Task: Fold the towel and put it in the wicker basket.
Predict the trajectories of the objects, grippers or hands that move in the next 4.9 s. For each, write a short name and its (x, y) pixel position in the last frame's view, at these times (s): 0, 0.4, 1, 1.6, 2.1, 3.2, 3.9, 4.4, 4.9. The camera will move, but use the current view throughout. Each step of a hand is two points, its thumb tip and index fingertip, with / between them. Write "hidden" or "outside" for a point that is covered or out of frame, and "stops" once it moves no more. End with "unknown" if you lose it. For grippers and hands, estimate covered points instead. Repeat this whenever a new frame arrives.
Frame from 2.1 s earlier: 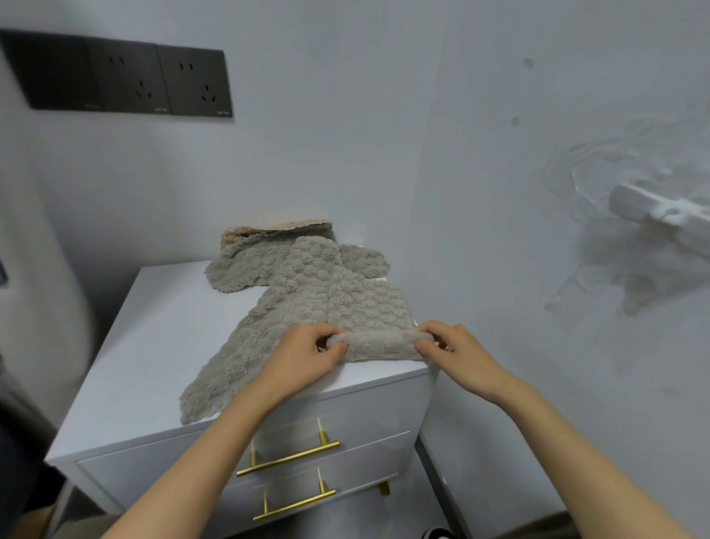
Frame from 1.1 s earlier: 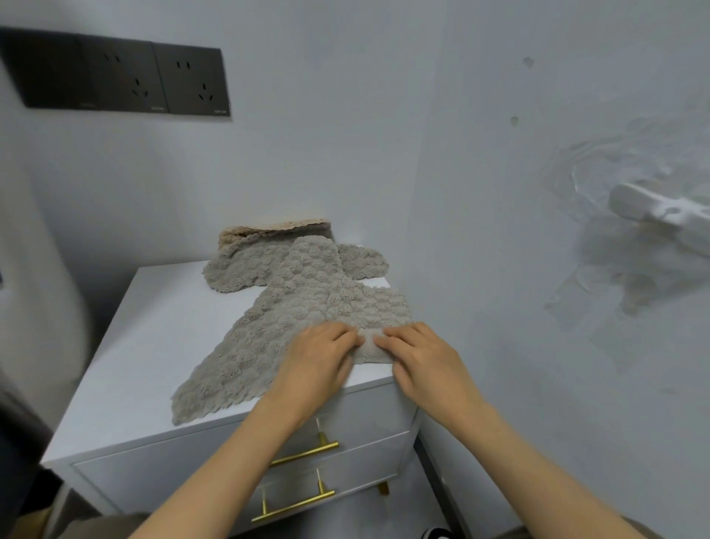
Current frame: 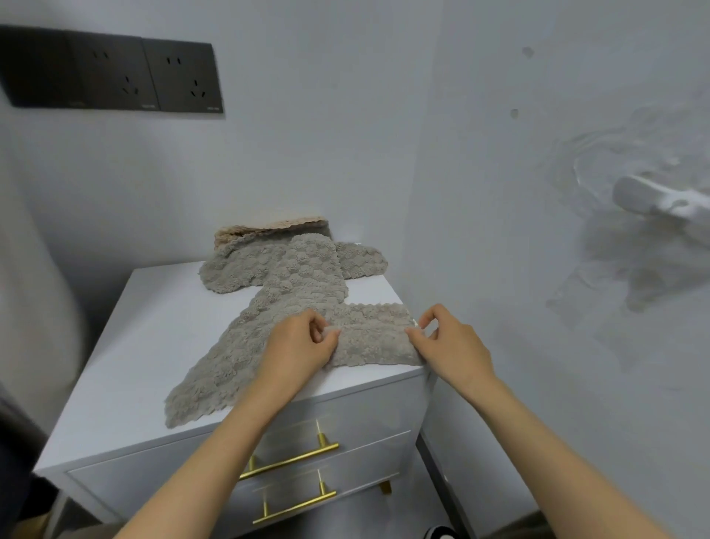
gray textured towel: (374, 336) (370, 336) (370, 336) (372, 341) (371, 345) outside outside outside outside
left hand: (337, 327)/(329, 330) (348, 346)/(362, 337) (344, 332)/(355, 319) (345, 321)/(326, 344) (348, 334)/(329, 348) (645, 457)/(568, 434) outside outside outside
right hand: (409, 325)/(422, 327) (388, 350)/(377, 336) (401, 332)/(389, 325) (396, 322)/(403, 340) (401, 324)/(405, 341) (651, 482)/(657, 515) outside outside outside

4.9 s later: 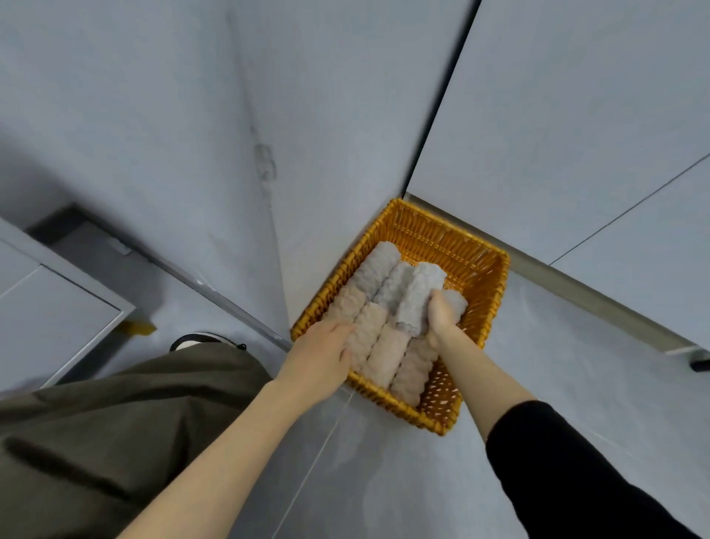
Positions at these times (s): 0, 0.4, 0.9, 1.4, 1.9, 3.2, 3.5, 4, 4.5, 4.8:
gray textured towel: (419, 298) (397, 281) (392, 281) (394, 279) (383, 295) hidden hidden hidden hidden hidden
left hand: (350, 341)/(357, 314) (347, 323)/(354, 299) (348, 320)/(354, 294) (352, 308)/(359, 282) (337, 292)/(345, 264) unknown
right hand: (434, 295)/(419, 299) (406, 283)/(411, 276) (387, 296)/(397, 273) (390, 288)/(389, 274) (379, 278)/(368, 264) unknown

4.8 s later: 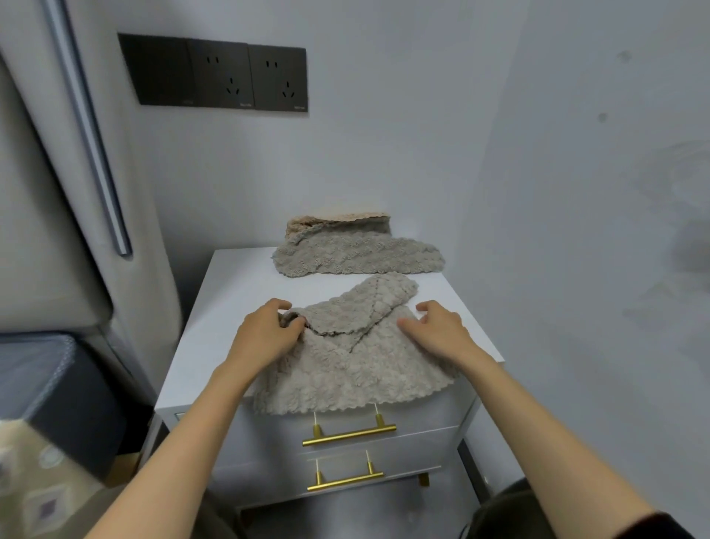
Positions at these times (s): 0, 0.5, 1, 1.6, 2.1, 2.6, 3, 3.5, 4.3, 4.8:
gray textured towel: (353, 350) (366, 344) (370, 350) (369, 304) (373, 330) (374, 329) (366, 324) (365, 325) (372, 330) (366, 334)
left hand: (300, 316)/(292, 304) (278, 302)/(279, 319) (294, 327)/(297, 310) (265, 255)/(269, 265) (294, 297)/(276, 305) (311, 332)/(281, 346) (287, 301)/(269, 312) (298, 324)/(270, 315) (357, 314)/(355, 287) (332, 318)/(325, 294)
right hand: (401, 319)/(416, 311) (456, 323)/(462, 314) (457, 334)/(448, 317) (478, 253)/(482, 258) (448, 298)/(464, 289) (463, 308)/(481, 320) (453, 315)/(465, 324) (451, 340)/(472, 350) (371, 314)/(362, 287) (394, 319)/(391, 297)

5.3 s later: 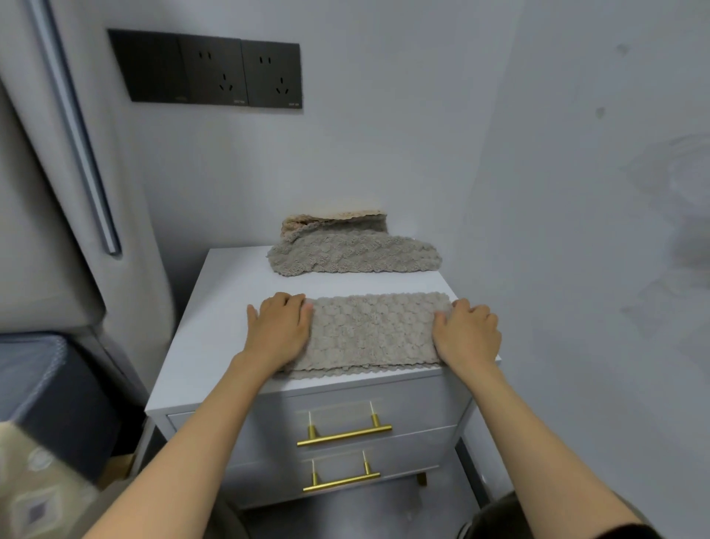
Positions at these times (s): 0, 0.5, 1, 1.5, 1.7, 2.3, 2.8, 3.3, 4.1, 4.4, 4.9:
gray textured towel: (369, 332) (371, 330) (369, 313) (357, 316) (355, 313) (354, 308) (358, 309) (356, 307) (362, 305) stops
left hand: (307, 300)/(303, 296) (301, 311)/(296, 316) (343, 352)/(352, 358) (339, 355)/(306, 347) (347, 360)/(333, 331) (346, 372)/(361, 344) (329, 345)/(303, 378) (340, 358)/(356, 354) (330, 340)/(337, 327) (329, 333)/(326, 333) (344, 347)/(359, 338)
right hand: (446, 313)/(461, 309) (459, 293)/(456, 287) (389, 256)/(381, 242) (376, 293)/(357, 275) (394, 342)/(372, 324) (413, 363)/(388, 346) (405, 335)/(444, 360) (391, 349)/(378, 346) (414, 334)/(404, 336) (410, 329)/(412, 331) (390, 342)/(378, 334)

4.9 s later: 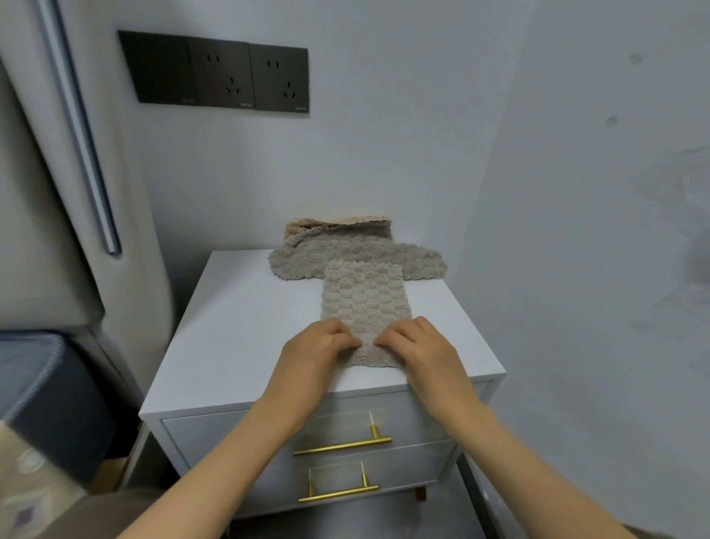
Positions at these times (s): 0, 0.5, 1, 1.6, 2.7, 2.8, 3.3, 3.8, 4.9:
gray textured towel: (366, 313) (367, 315) (368, 322) (369, 320) (370, 326) (371, 328) (371, 326) (370, 326) (377, 340)
left hand: (344, 354)/(360, 346) (331, 359)/(355, 339) (329, 331)/(336, 335) (342, 340)/(360, 332) (329, 327)/(319, 346) (332, 325)/(318, 346) (347, 340)/(361, 324) (344, 345)/(361, 316) (344, 320)/(325, 341)
right hand: (393, 351)/(380, 342) (401, 371)/(387, 349) (410, 334)/(412, 335) (401, 339)/(386, 332) (408, 332)/(417, 345) (409, 332)/(420, 345) (402, 338)/(380, 324) (402, 364)/(385, 333) (412, 327)/(425, 349)

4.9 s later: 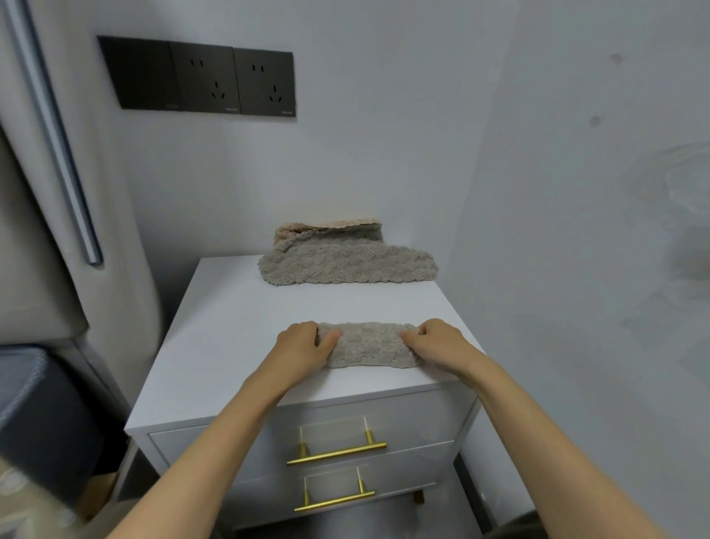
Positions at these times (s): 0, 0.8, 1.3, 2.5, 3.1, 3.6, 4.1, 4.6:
gray textured towel: (369, 345) (509, 405) outside outside outside outside outside outside
left hand: (336, 325)/(317, 347) (447, 384)/(421, 393) outside outside outside outside outside outside
right hand: (404, 330)/(418, 352) (573, 348)/(577, 339) outside outside outside outside outside outside

